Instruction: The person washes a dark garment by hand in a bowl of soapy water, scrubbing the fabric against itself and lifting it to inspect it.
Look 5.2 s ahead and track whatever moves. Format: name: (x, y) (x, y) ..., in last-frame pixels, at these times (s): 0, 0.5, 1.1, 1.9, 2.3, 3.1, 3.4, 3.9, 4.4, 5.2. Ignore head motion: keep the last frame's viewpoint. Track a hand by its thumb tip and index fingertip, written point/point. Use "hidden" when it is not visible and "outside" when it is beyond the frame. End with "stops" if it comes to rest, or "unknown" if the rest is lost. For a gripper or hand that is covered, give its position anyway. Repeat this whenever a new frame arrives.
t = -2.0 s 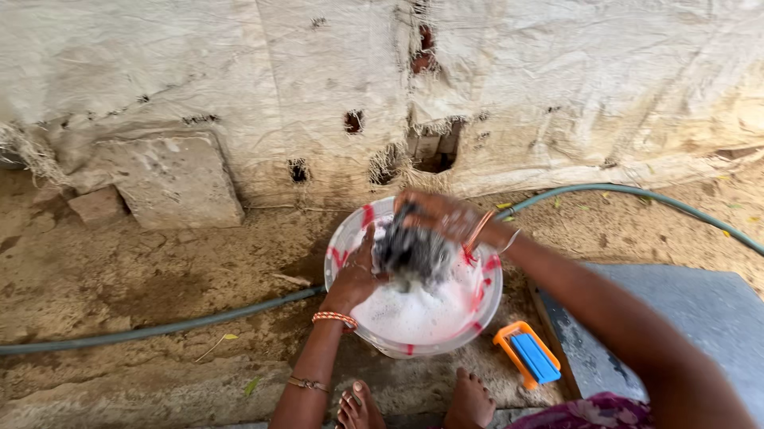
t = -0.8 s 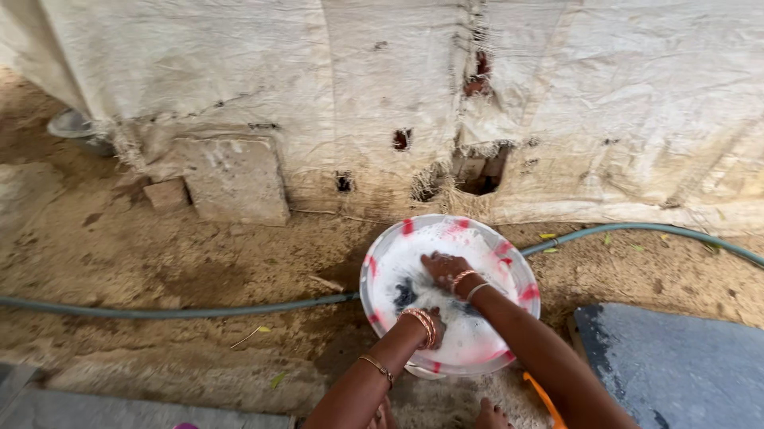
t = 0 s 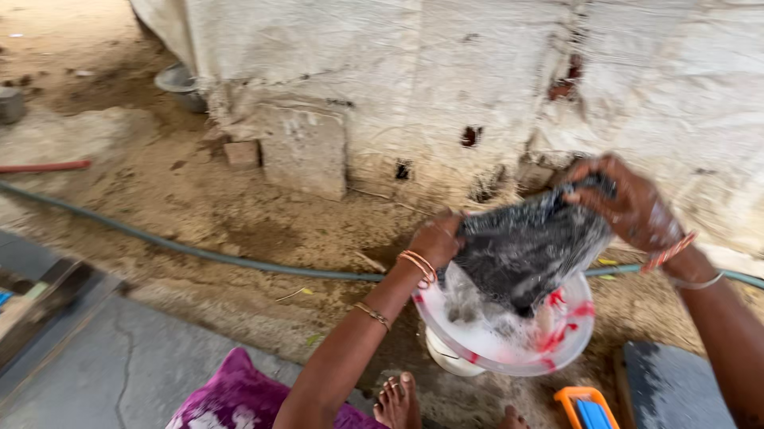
dark grey garment: (525, 248) (492, 291) (490, 263) (469, 281) (492, 287) (493, 257) (484, 244) (491, 250) (485, 289) (519, 220)
left hand: (465, 242)/(458, 219) (482, 313)/(475, 262) (513, 242)/(519, 210) (450, 287)/(471, 258) (449, 275)/(452, 274) (486, 226)/(484, 223) (474, 208)/(475, 205) (474, 202)/(462, 183) (462, 301)/(470, 289) (473, 188)/(485, 173)
right hand: (572, 197)/(573, 180) (482, 269)/(476, 254) (508, 220)/(502, 197) (493, 296)/(482, 265) (529, 281)/(520, 262) (503, 228)/(525, 222) (507, 217)/(517, 210) (529, 223)/(541, 212) (499, 295)/(497, 265) (604, 187)/(591, 179)

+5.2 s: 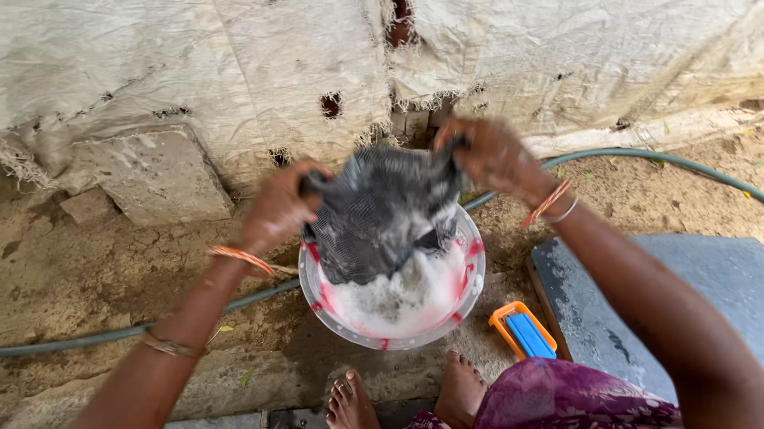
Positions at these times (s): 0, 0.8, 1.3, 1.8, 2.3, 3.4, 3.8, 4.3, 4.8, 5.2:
dark grey garment: (382, 214) (389, 259) (366, 216) (399, 275) (376, 226) (386, 244) (364, 261) (390, 253) (389, 271) (366, 239)
left hand: (317, 199)/(326, 175) (342, 232)/(355, 229) (317, 204)/(329, 175) (385, 277)/(381, 266) (295, 207)/(300, 180) (354, 229)/(347, 214) (389, 217)/(382, 205) (384, 239)/(388, 236) (384, 240)/(378, 239) (329, 214)/(329, 197)
right hand: (454, 148)/(441, 142) (429, 245)/(403, 234) (419, 172)/(402, 151) (408, 280)/(402, 270) (458, 169)/(451, 161) (442, 202)/(434, 199) (377, 270)/(369, 205) (413, 237)/(403, 228) (373, 274)/(376, 236) (391, 211)/(402, 183)

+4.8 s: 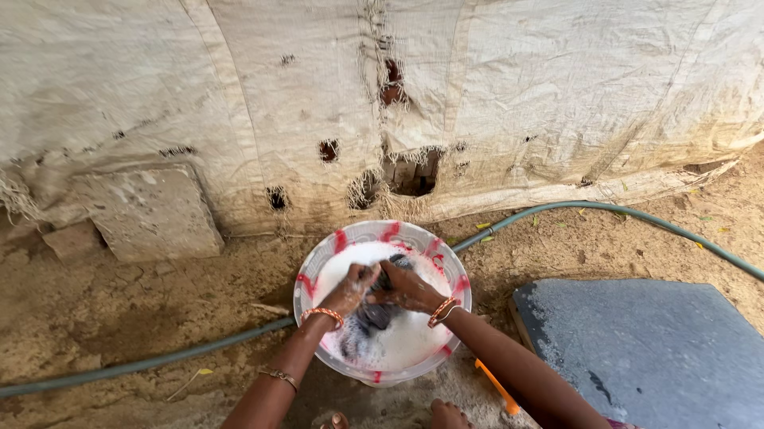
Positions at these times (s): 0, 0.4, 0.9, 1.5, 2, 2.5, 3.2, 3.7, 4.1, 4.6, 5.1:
dark grey garment: (382, 298) (364, 264) (368, 290) (387, 238) (374, 295) (401, 235) (390, 255) (407, 294) (401, 279) (391, 281) (395, 289)
left hand: (378, 268)/(371, 269) (333, 241)/(332, 226) (354, 253)/(353, 231) (298, 320)/(306, 299) (301, 331)/(306, 312) (297, 327)/(304, 311) (369, 297)/(357, 242) (345, 278)/(341, 277) (373, 298)/(368, 245) (341, 291)/(333, 288) (356, 306)/(357, 291)
right hand: (368, 300)/(371, 265) (389, 239)/(397, 216) (359, 278)/(368, 249) (376, 189)/(391, 171) (369, 284)/(377, 268) (391, 186)/(397, 166) (363, 201)/(360, 188) (394, 271)/(391, 254) (384, 249)/(383, 239) (398, 238)/(390, 224) (395, 260)/(393, 255)

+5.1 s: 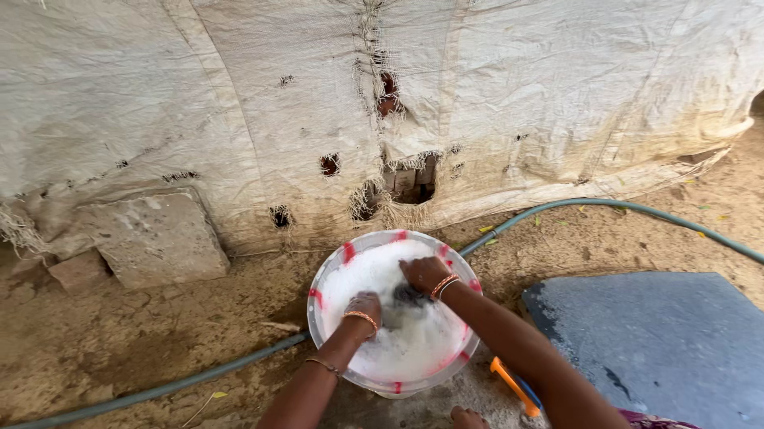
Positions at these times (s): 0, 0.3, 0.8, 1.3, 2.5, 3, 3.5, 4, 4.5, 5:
dark grey garment: (408, 298) (383, 289) (383, 294) (393, 289) (397, 300) (394, 284) (393, 286) (378, 284) (389, 280) (399, 237)
left hand: (370, 317)/(371, 302) (356, 292)/(355, 273) (357, 334)/(358, 326) (369, 319)/(360, 325) (374, 323)/(378, 302) (332, 292)/(338, 255) (380, 301)/(378, 267) (371, 278)/(367, 248) (380, 281)/(374, 260) (339, 257)/(342, 253)
right hand: (407, 269)/(404, 263) (397, 271)/(384, 263) (395, 277)/(396, 274) (414, 283)/(382, 280) (421, 312)/(423, 301) (416, 255)/(403, 245) (421, 306)/(403, 283) (390, 287)/(380, 228) (387, 236)/(375, 233) (441, 159)/(440, 138)

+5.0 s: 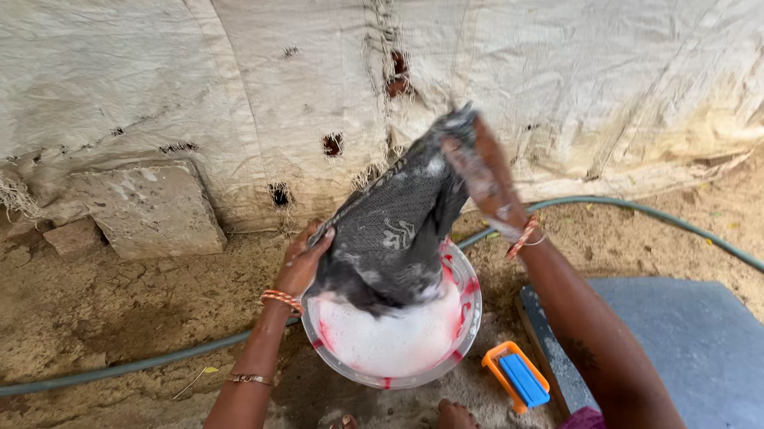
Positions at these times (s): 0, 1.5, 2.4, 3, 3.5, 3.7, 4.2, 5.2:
dark grey garment: (394, 226) (351, 261) (371, 259) (388, 270) (377, 278) (383, 268) (398, 255) (449, 257)
left hand: (331, 242)/(334, 238) (359, 233)/(367, 228) (353, 220)/(364, 223) (355, 233)/(376, 239) (354, 220)/(365, 229) (359, 223)/(356, 219) (349, 253)/(344, 233) (460, 300)/(454, 285)
right hand: (445, 147)/(446, 123) (348, 254)/(349, 242) (358, 245)/(363, 244) (376, 221)/(380, 230) (368, 233)/(369, 233) (383, 247)/(387, 228) (425, 210)/(424, 200) (490, 210)/(481, 201)

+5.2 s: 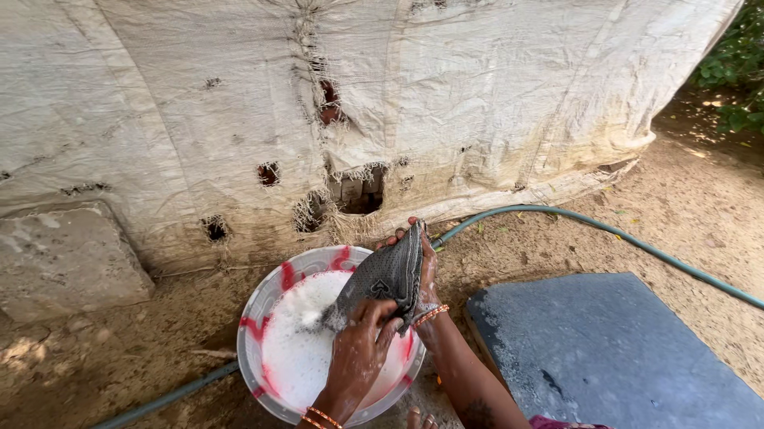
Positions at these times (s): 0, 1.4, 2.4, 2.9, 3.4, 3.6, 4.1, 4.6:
dark grey garment: (384, 280) (342, 286) (322, 291) (332, 309) (334, 305) (330, 311) (323, 307) (340, 320)
left hand: (397, 323)/(390, 309) (288, 263)/(285, 249) (283, 257)/(293, 254) (292, 249)/(311, 262) (305, 255)/(318, 258) (292, 255)/(316, 263) (317, 287)/(295, 265) (305, 319)/(305, 319)
right hand: (421, 229)/(411, 221) (366, 235)/(370, 225) (329, 262)/(324, 248) (317, 263)/(320, 242) (317, 243)/(324, 259) (301, 258)/(314, 269) (333, 288)/(329, 263) (348, 306)/(341, 303)

